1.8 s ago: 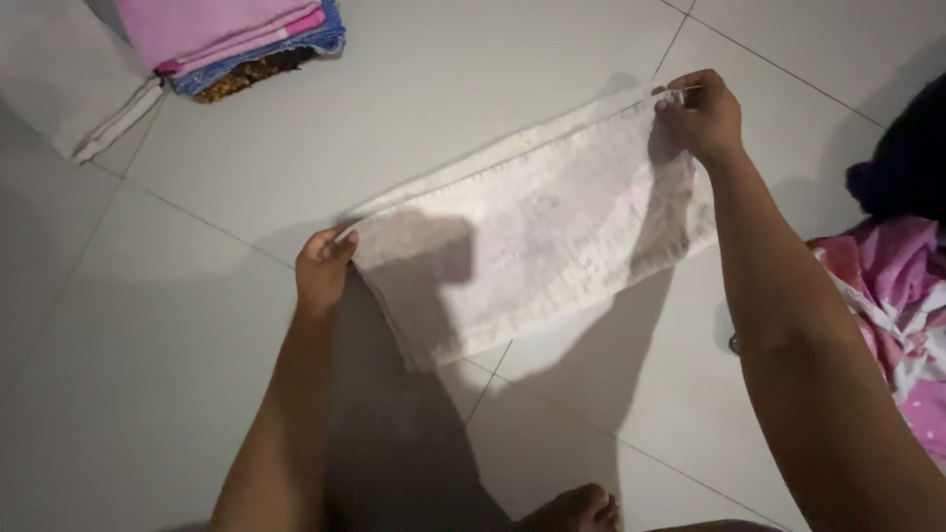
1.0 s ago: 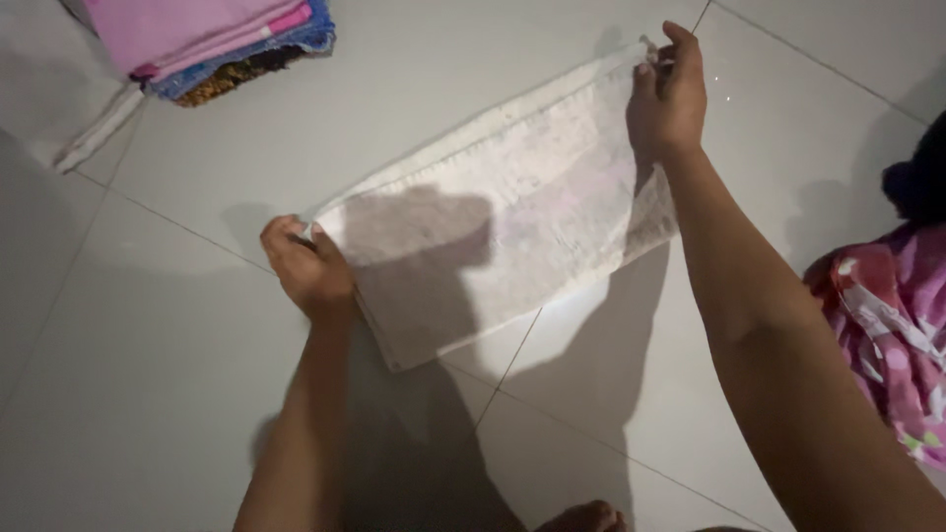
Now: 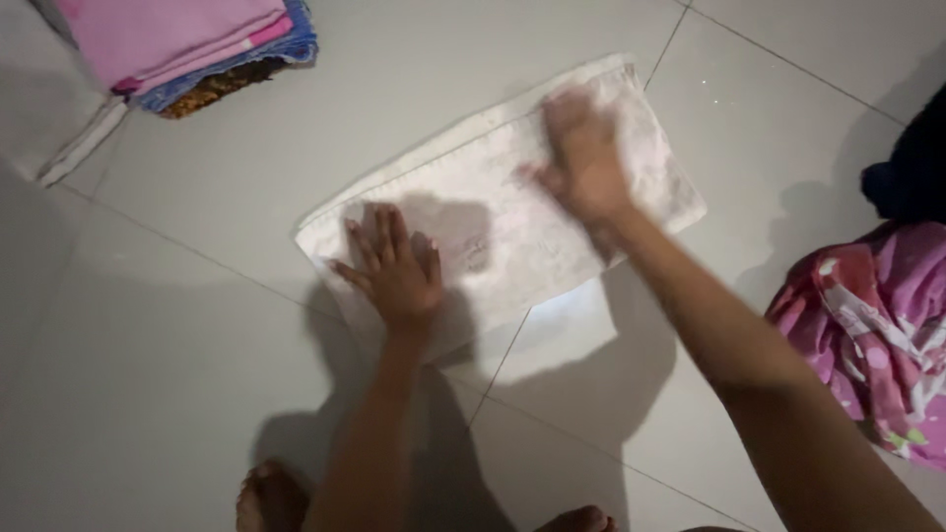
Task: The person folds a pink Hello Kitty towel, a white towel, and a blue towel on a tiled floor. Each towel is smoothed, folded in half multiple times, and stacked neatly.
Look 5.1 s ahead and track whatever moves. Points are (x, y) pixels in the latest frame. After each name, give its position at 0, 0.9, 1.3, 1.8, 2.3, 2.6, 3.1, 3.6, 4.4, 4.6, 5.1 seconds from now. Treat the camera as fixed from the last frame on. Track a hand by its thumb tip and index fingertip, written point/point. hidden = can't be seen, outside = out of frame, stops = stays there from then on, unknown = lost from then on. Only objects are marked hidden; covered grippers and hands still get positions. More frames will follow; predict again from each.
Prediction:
white towel: (500, 211) (484, 197) (517, 262) (520, 271) (507, 256) (491, 256) (496, 255) (502, 262) (516, 255) (526, 257) (537, 257)
left hand: (438, 244)/(399, 208) (445, 264)/(415, 224) (443, 301)/(420, 252) (427, 280)/(384, 238) (404, 237)/(379, 193) (371, 223)/(336, 186) (471, 264)/(447, 221) (420, 261)/(386, 227) (580, 370)/(588, 318) (602, 377)/(609, 324) (594, 380)/(610, 328)
right hand: (526, 168)/(550, 99) (655, 178)/(663, 141) (679, 293)/(693, 257) (597, 294)/(635, 235) (567, 211)/(598, 152) (587, 189)/(621, 135) (487, 271)/(499, 205) (585, 235)/(628, 185) (718, 311)/(725, 306) (700, 324)/(706, 315) (739, 314)/(733, 310)

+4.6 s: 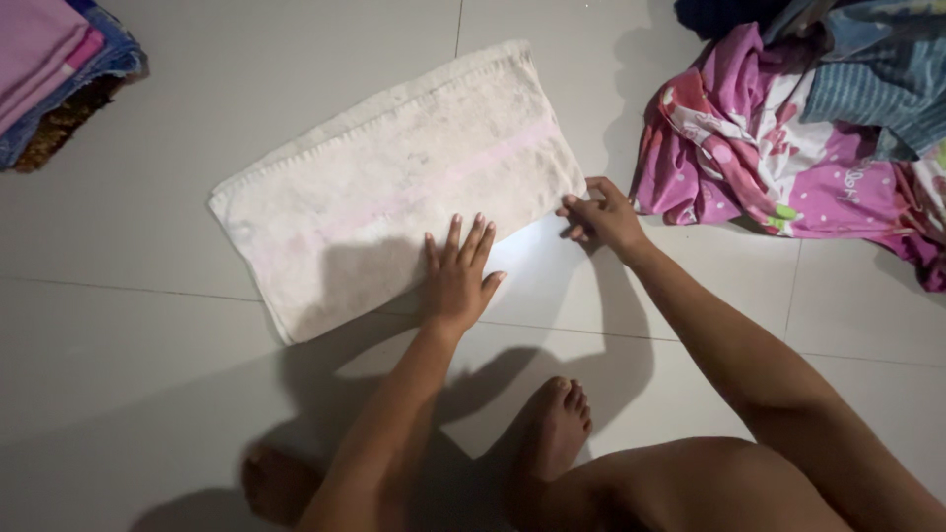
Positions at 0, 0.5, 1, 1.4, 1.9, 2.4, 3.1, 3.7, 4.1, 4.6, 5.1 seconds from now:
white towel: (402, 192) (413, 190) (412, 187) (412, 189) (410, 185) (412, 184) (400, 168) (393, 163) (339, 195) (350, 187) (345, 188)
left hand: (505, 274)/(492, 224) (503, 281)/(496, 228) (508, 288)/(497, 239) (505, 289)/(496, 234) (420, 239)/(396, 203) (392, 239)/(358, 206) (330, 182)/(285, 147) (472, 213)/(449, 163) (365, 144)/(371, 134) (402, 121)/(414, 125) (360, 119)/(327, 89)
right hand: (571, 199)/(578, 192) (600, 179)/(596, 178) (500, 217)/(504, 167) (503, 191)/(523, 133) (473, 188)/(480, 120) (485, 109)/(509, 55) (471, 147)/(483, 94) (538, 173)/(545, 173) (411, 239)/(405, 175) (398, 247)/(405, 200) (402, 219)/(399, 197)

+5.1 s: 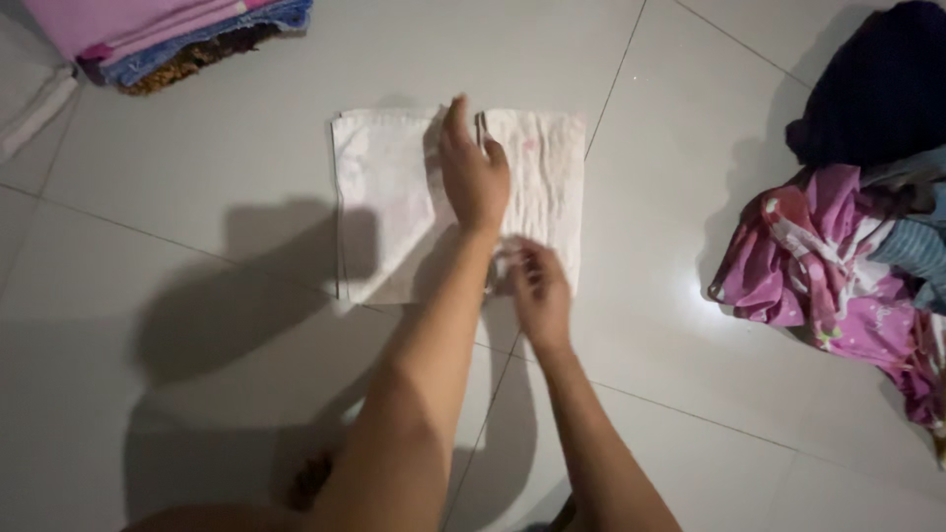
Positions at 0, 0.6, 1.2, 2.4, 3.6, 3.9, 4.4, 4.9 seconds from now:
white towel: (458, 207) (463, 185) (464, 187) (472, 198) (392, 183) (389, 183) (397, 177) (403, 198)
left hand: (491, 138)/(466, 98) (519, 176)/(512, 130) (517, 175)/(513, 129) (494, 278)/(488, 220) (302, 181)/(336, 180) (349, 205)/(370, 202) (367, 217)/(356, 209) (350, 211)/(300, 175)
right hand: (516, 257)/(517, 234) (534, 148)/(553, 109) (531, 238)/(557, 200) (525, 278)/(551, 238) (338, 311)/(345, 237) (384, 299)/(376, 263) (434, 251)/(468, 231) (453, 279)/(474, 250)

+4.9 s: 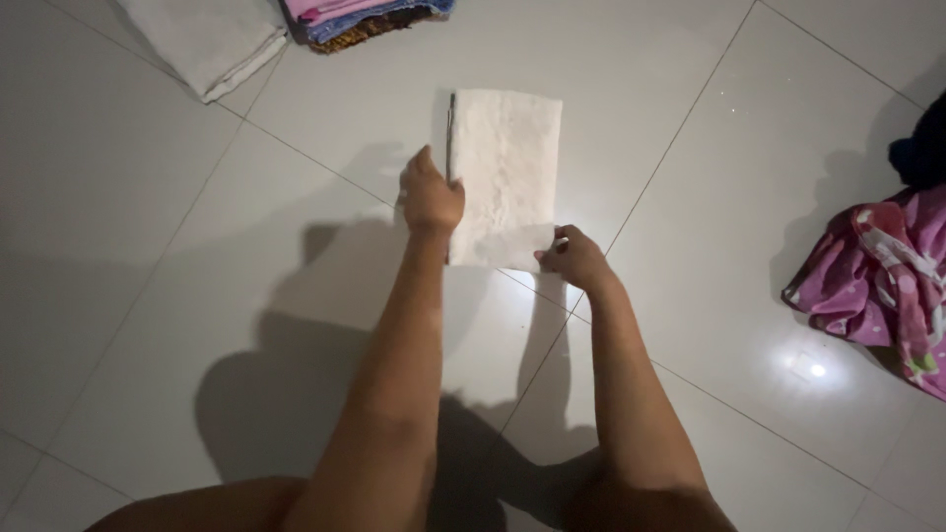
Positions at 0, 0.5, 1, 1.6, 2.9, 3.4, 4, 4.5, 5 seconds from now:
left hand: (457, 182)/(424, 148) (506, 209)/(505, 169) (506, 207)/(504, 170) (505, 208)/(504, 170) (494, 184)/(495, 156) (501, 159)/(497, 122) (499, 129)/(494, 88) (488, 120)/(482, 81) (473, 168)/(466, 132)
right hand: (535, 255)/(554, 236) (538, 249)/(537, 246) (530, 254)/(530, 245) (533, 252)/(534, 247) (581, 201)/(583, 184) (507, 189)/(528, 153) (526, 139)/(546, 106) (524, 119)/(548, 85) (522, 202)/(542, 168)

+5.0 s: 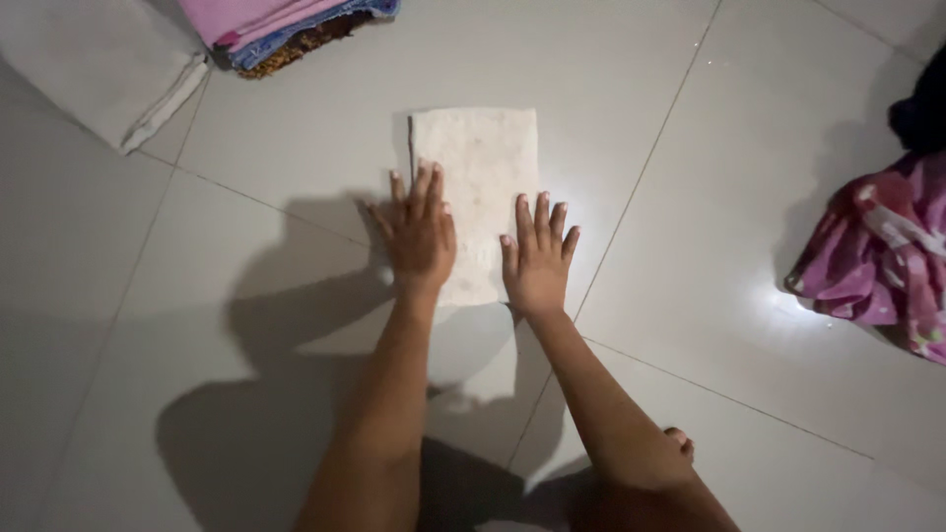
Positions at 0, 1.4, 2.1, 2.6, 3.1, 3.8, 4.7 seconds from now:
white towel: (476, 205) (476, 205) (476, 205) (476, 205) (483, 197) (478, 189) outside
left hand: (447, 204)/(434, 164) (477, 208)/(464, 163) (461, 157)/(451, 115) (458, 153)/(442, 111) (464, 222)/(409, 183) (425, 194)/(435, 183) outside
right hand: (504, 237)/(523, 197) (479, 254)/(496, 208) (469, 155)/(498, 107) (483, 215)/(509, 169) (510, 231)/(549, 199) (525, 173)/(531, 173) outside

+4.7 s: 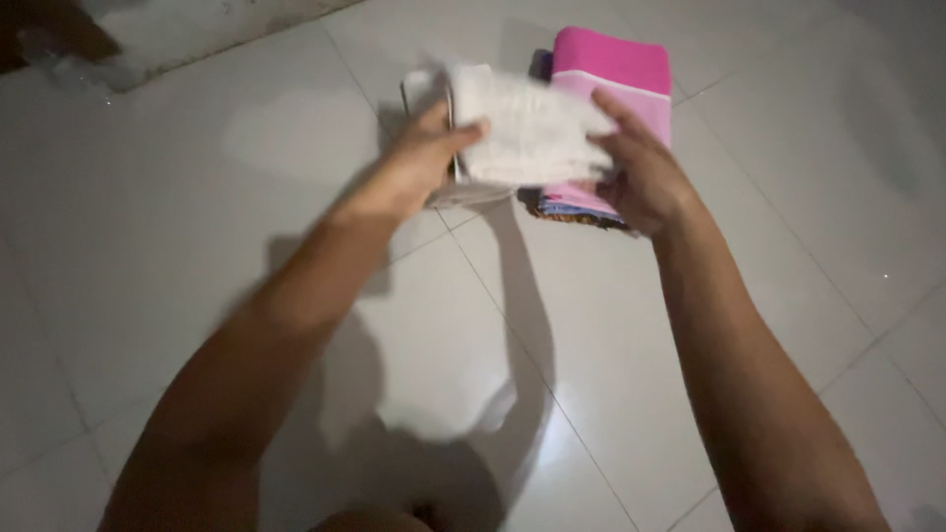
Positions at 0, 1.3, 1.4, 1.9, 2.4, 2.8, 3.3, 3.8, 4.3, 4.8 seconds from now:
white towel: (525, 130) (460, 149) (460, 150) (460, 150) (460, 150) (460, 150) hidden hidden hidden hidden
left hand: (482, 129)/(480, 102) (438, 190)/(415, 177) (439, 177)/(404, 146) (487, 225)/(467, 179) (606, 265)/(593, 269) (927, 413)/(868, 391) outside/(918, 508) outside outside (912, 527)/(886, 515)
right hand: (601, 135)/(596, 105) (576, 301)/(561, 306) (577, 306)/(561, 310) (614, 331)/(592, 334) (747, 342)/(687, 327) (945, 512)/(866, 471) outside outside outside outside

